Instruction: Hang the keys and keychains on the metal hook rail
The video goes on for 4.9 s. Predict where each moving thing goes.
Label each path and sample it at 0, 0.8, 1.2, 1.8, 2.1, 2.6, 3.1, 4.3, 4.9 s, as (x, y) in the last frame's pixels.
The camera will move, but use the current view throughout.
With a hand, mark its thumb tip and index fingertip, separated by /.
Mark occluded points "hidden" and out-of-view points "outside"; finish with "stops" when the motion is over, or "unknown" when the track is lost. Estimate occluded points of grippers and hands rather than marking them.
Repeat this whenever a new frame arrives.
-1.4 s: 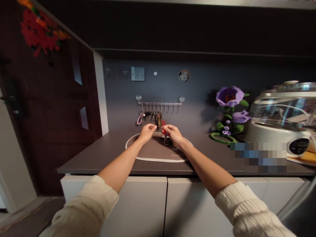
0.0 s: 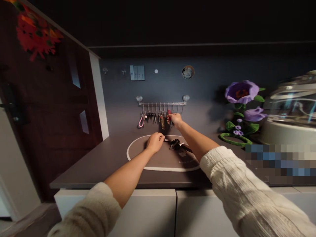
black keys with dark brown strap: (183, 146) (183, 146) (183, 146) (183, 146) (183, 146) (180, 151) (178, 149) (176, 144) (172, 143)
left hand: (163, 137)/(164, 139) (164, 137)/(164, 140) (163, 138)/(164, 140) (165, 140)/(166, 141) (165, 141)/(166, 141) (166, 141)/(167, 142) (166, 138)/(167, 137) (167, 133)/(171, 131) (165, 130)/(164, 132)
right hand: (169, 115)/(168, 115) (168, 119)/(168, 119) (170, 121)/(171, 120) (173, 135)/(173, 135) (174, 140)/(172, 142) (172, 140)/(171, 141) (171, 136)/(171, 137) (172, 136)/(171, 135) (171, 131)/(173, 133)

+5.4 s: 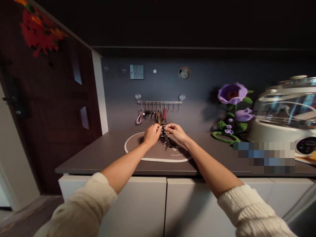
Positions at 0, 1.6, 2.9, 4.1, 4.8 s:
black keys with dark brown strap: (164, 133) (170, 115) (168, 119) stops
black-headed keys on ring: (168, 143) (168, 143) (168, 143) (168, 145) (164, 138)
left hand: (161, 127)/(161, 129) (161, 130)/(162, 132) (161, 132)/(162, 134) (165, 141)/(164, 143) (163, 131)/(161, 135)
right hand: (164, 128)/(166, 129) (173, 106)/(172, 107) unknown

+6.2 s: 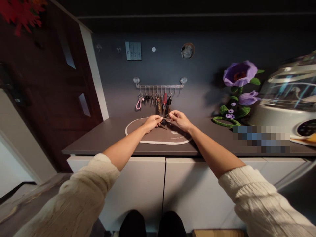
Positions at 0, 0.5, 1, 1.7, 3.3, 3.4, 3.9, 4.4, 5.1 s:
black-headed keys on ring: (164, 122) (170, 120) (175, 107) (177, 100) (175, 102) stops
left hand: (164, 118)/(162, 121) (164, 118)/(163, 121) (163, 117)/(162, 121) (164, 117)/(163, 121) (159, 116)/(159, 119) (158, 117)/(159, 119) (157, 120)/(159, 121) (157, 120)/(159, 121) (162, 123)/(160, 119)
right hand: (169, 114)/(170, 116) (173, 109)/(172, 113) (175, 96)/(176, 101) (179, 88)/(178, 92) unknown

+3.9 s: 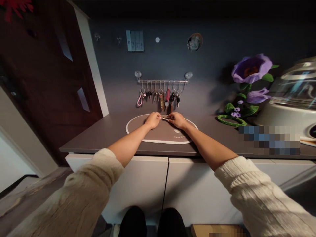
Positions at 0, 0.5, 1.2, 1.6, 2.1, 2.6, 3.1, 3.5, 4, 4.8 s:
key ring with flat red tag: (165, 119) (164, 119) (165, 116) (166, 114) (166, 117) (163, 117) (165, 117) (178, 104) (188, 94) (187, 97)
left hand: (160, 117)/(161, 119) (159, 117)/(161, 119) (164, 121)/(163, 116) (162, 115)/(163, 115) (160, 111)/(161, 114) (161, 111)/(162, 114) (163, 111)/(163, 113) (163, 113)/(162, 117) stops
right hand: (168, 120)/(168, 118) (167, 119)/(165, 119) (168, 115)/(166, 116) (167, 113)/(166, 115) (166, 116)/(165, 115) (164, 113)/(164, 112) (166, 113)/(167, 113) (178, 100)/(179, 102) (188, 89)/(188, 89) (185, 95)/(186, 95)

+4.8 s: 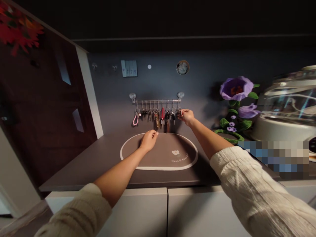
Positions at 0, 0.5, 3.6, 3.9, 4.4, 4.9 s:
keys with red strap: (163, 115) (163, 115) (167, 98) (166, 138) (170, 142) (170, 142)
black keys with dark brown strap: (167, 118) (167, 118) (169, 105) (175, 132) (174, 144) (174, 144)
black-headed keys on ring: (173, 117) (173, 117) (173, 96) hidden hidden hidden
key ring with flat red tag: (180, 115) (179, 116) (177, 94) hidden hidden hidden
pink loop keychain: (135, 120) (135, 120) hidden (146, 138) (151, 142) (151, 141)
keys with tan patterned strap: (157, 120) (157, 120) hidden (144, 146) (144, 153) (146, 151)
bunch of small metal keys: (146, 115) (146, 115) hidden (149, 141) (151, 147) (150, 146)
key on large silver ring: (154, 116) (154, 116) (154, 116) (154, 116) (160, 111) (164, 131)
left hand: (157, 133)/(158, 136) (157, 135)/(156, 127) unknown
right hand: (179, 113)/(180, 112) (176, 121)/(177, 115) (167, 95)/(173, 94) (160, 125)/(162, 121) (159, 111)/(158, 112) (161, 132)/(164, 132)

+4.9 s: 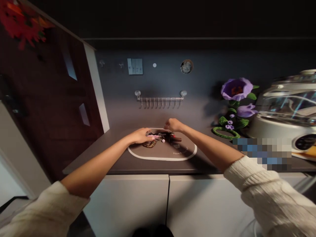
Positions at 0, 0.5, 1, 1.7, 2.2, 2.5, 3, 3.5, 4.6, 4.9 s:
pink loop keychain: (155, 136) (152, 137) (152, 137) (152, 137) (152, 137) (151, 136) (152, 129) (156, 123) (161, 124) (157, 128)
left hand: (153, 138)/(153, 133) (145, 114)/(141, 130) (137, 122)/(136, 137) (148, 125)/(147, 128) (147, 130)/(147, 133) (148, 131)/(148, 133) (146, 128)/(147, 129) (151, 131)/(152, 132) (148, 126)/(150, 127) (144, 123)/(146, 125)
right hand: (164, 128)/(167, 128) (172, 112)/(175, 128) (176, 121)/(178, 136) (155, 128)/(155, 128) (155, 136)/(154, 135) (155, 136)/(155, 135) (155, 132)/(156, 132) (156, 126)/(158, 126) (157, 125)/(162, 125) (154, 129)/(157, 127)

